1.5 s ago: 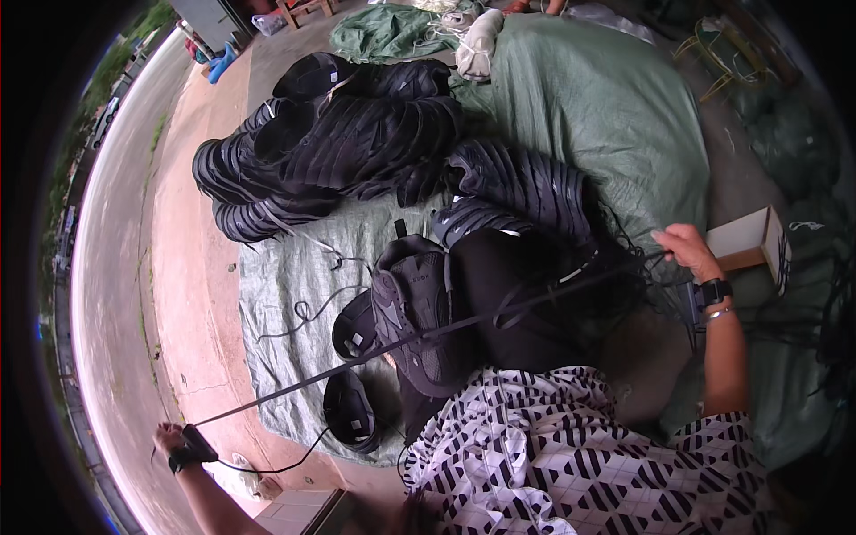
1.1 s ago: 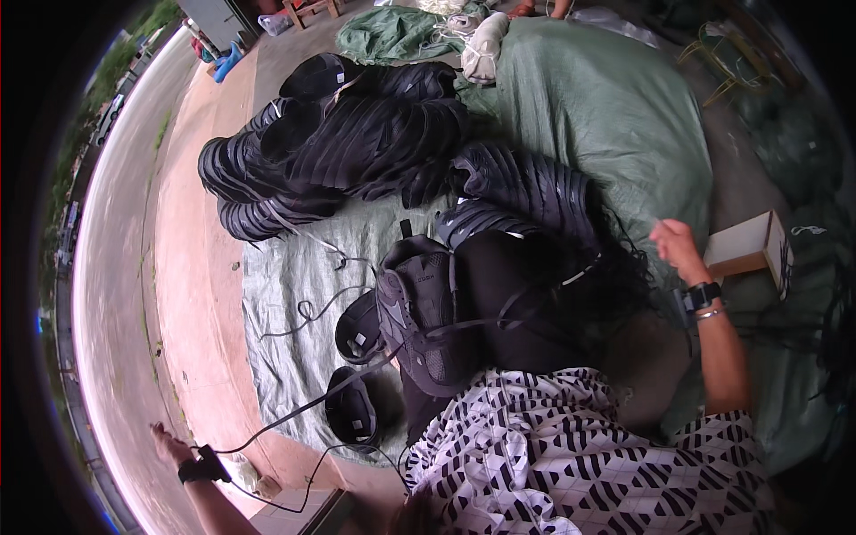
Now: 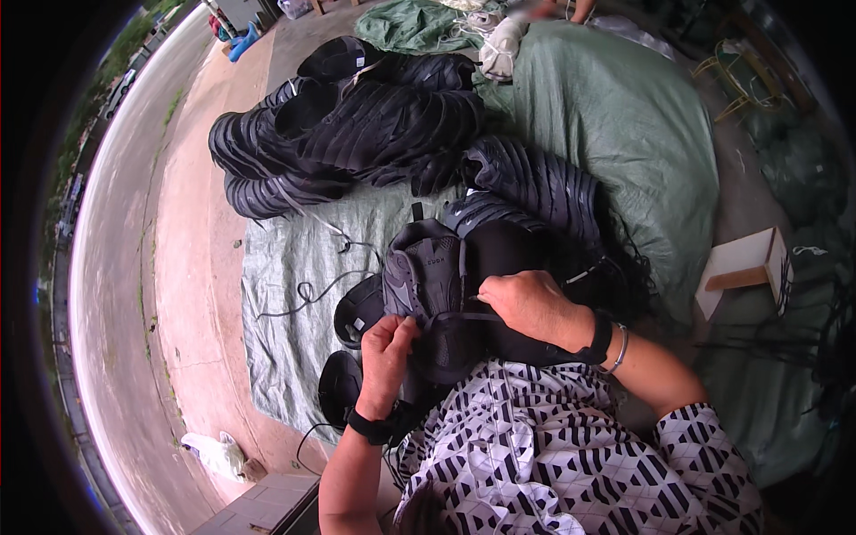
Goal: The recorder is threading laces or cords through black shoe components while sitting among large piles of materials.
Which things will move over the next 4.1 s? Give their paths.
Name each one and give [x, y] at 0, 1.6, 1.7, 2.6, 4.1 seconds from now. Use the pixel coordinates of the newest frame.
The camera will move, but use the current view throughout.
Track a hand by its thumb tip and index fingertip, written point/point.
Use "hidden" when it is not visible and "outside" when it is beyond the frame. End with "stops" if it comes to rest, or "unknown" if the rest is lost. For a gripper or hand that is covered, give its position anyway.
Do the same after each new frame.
black shoelace: [441, 317] [435, 300] [433, 301] [444, 297] [454, 307]
left hand: [413, 322]/[418, 337] [407, 314]/[405, 295] [408, 316]/[411, 294] [441, 280]/[444, 266] [453, 303]/[442, 298]
right hand: [486, 298]/[491, 294] [471, 302]/[471, 300] [471, 304]/[470, 302] [473, 306]/[470, 301] [474, 312]/[479, 304]

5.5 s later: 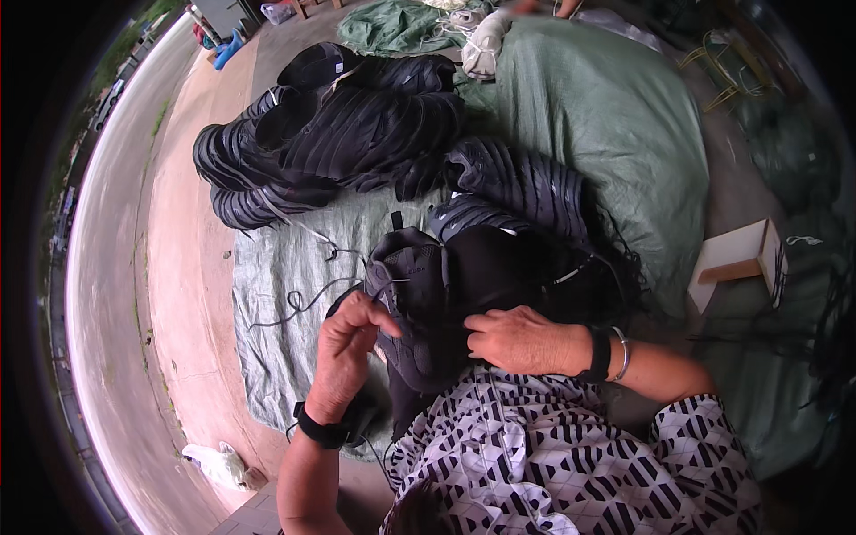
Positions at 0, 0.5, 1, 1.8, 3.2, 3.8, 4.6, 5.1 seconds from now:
black shoelace: [425, 325] [433, 316] [431, 314] [431, 307] [431, 330] [430, 324] [412, 325] [426, 317]
left hand: [376, 324]/[391, 317] [404, 321]/[396, 331] [393, 312]/[396, 322] [398, 313]/[399, 339] [394, 335]/[383, 342] [380, 345]/[371, 346] [275, 342]/[279, 341] [362, 317]/[344, 290]
right hand: [483, 359]/[488, 349] [481, 320]/[477, 315] [463, 280]/[467, 299] [496, 241]/[494, 251] [486, 321]/[479, 315] [498, 315]/[491, 310] [496, 312]/[498, 313] [483, 285]/[489, 281]

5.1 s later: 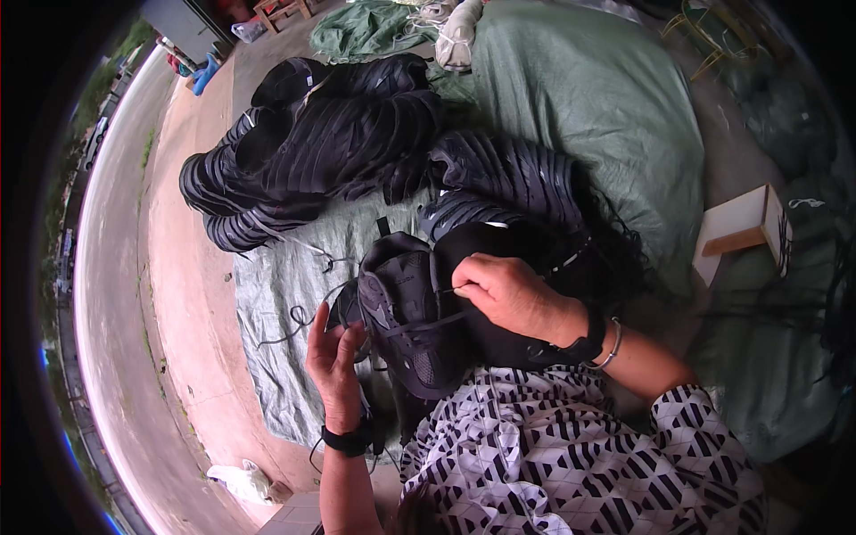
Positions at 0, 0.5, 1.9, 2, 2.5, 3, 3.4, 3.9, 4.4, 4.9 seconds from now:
black shoelace: [415, 326] [421, 330] [403, 319] [406, 318] [403, 300] [388, 317] [399, 336] [420, 319] [427, 318] [426, 310]
left hand: [353, 333]/[333, 308] [387, 342]/[393, 348] [385, 339]/[380, 327] [395, 337]/[380, 328] [386, 287]/[393, 296] [376, 298]/[385, 300] [406, 310]/[415, 304] [230, 361]/[230, 348] [414, 340]/[407, 328] [409, 356]/[410, 345]
right hand: [467, 288]/[473, 284] [450, 311]/[459, 308] [446, 312]/[449, 310] [447, 311]/[451, 308] [425, 295]/[428, 294] [387, 326]/[396, 331] [375, 299]/[386, 315] [690, 170]/[685, 173] [452, 286]/[453, 290] [448, 271]/[448, 276]

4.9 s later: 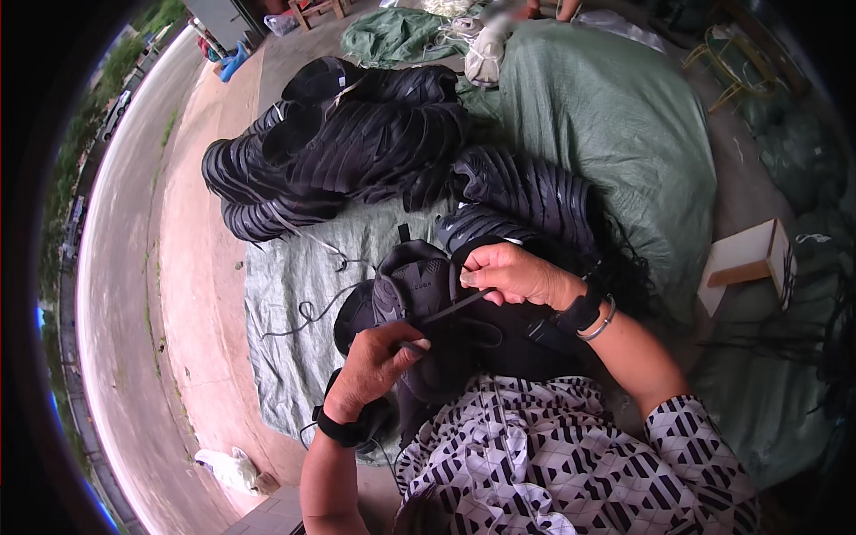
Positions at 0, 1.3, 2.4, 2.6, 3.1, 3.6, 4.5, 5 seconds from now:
black shoelace: [441, 316] [427, 326] [424, 329] [430, 325] [434, 328] [434, 325] [429, 320] [423, 317]
left hand: [421, 358]/[423, 347] [387, 331]/[375, 332] [295, 348]/[307, 358] [321, 353]/[332, 360] [389, 323]/[398, 336] [394, 334]/[400, 342] [402, 321]/[392, 323] [398, 333]/[406, 313]
right hand: [467, 280]/[465, 285] [468, 352]/[486, 352] [529, 294]/[529, 301] [564, 260]/[560, 257] [472, 314]/[475, 312] [468, 305]/[477, 306] [465, 307]/[466, 303] [456, 314]/[455, 311]

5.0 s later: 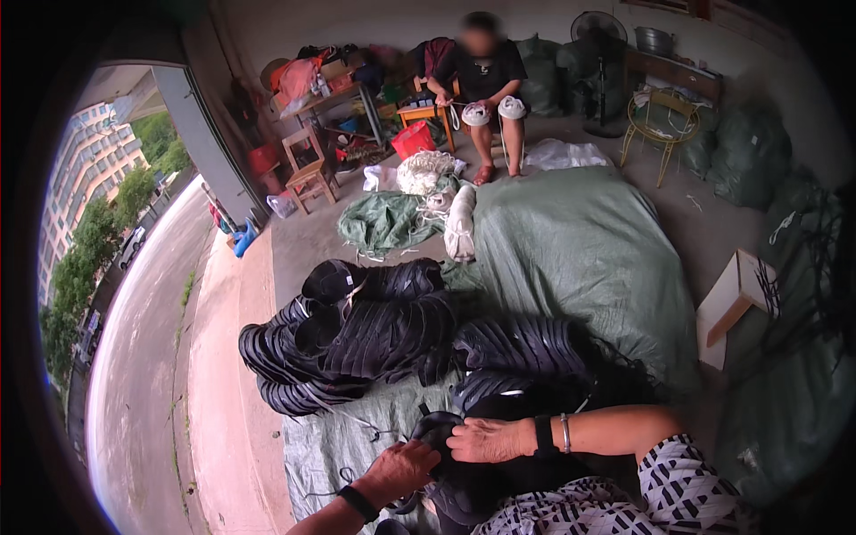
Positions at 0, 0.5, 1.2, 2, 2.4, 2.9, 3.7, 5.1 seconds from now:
black shoelace: [448, 461] [446, 450] [453, 440] [459, 456] [460, 457] [460, 456] [463, 452] [452, 468]
left hand: [430, 476]/[433, 460] [437, 458]/[432, 457] [432, 454]/[428, 449] [424, 462]/[424, 461] [436, 464]/[435, 461] [436, 457]/[441, 446] [456, 462]/[453, 459] [437, 465]/[430, 466]
right hand: [474, 455]/[473, 453] [476, 450]/[474, 444] [447, 396]/[448, 401] [470, 419]/[463, 424] [472, 414]/[464, 421] [471, 421]/[462, 420] [463, 426]/[462, 425] [460, 453]/[461, 451]

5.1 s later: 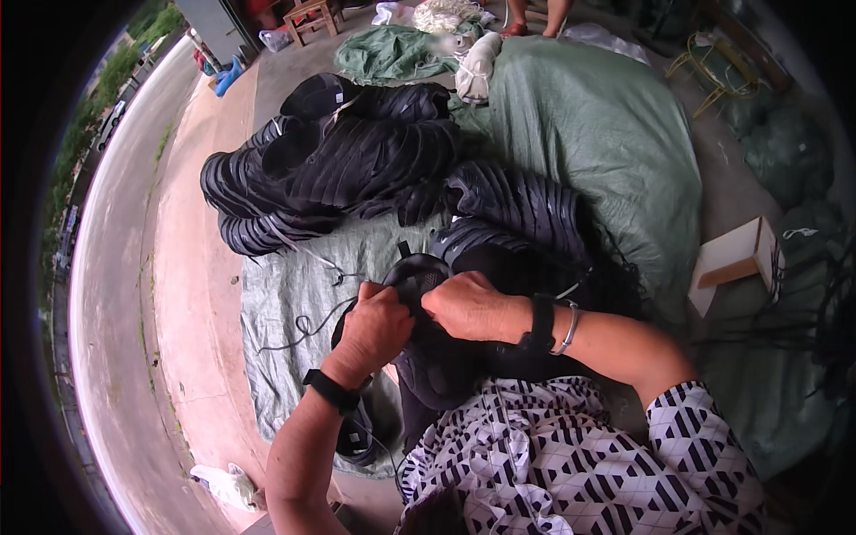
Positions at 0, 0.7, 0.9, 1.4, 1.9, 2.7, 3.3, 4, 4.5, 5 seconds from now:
left hand: [408, 328]/[399, 327] [412, 331]/[408, 328] [415, 335]/[408, 330] [414, 330]/[404, 328] [393, 341]/[407, 359] [218, 328]/[222, 306] [348, 324]/[368, 334] [406, 346]/[390, 343] [380, 331]/[380, 331] [316, 327]/[321, 316]
right hand: [439, 316]/[440, 313] [441, 316]/[437, 311] [435, 318]/[433, 328] [451, 300]/[447, 300] [445, 328]/[457, 323] [510, 226]/[526, 261] [514, 270]/[506, 266] [480, 298]/[481, 292] [469, 335]/[466, 327] [472, 294]/[471, 285]

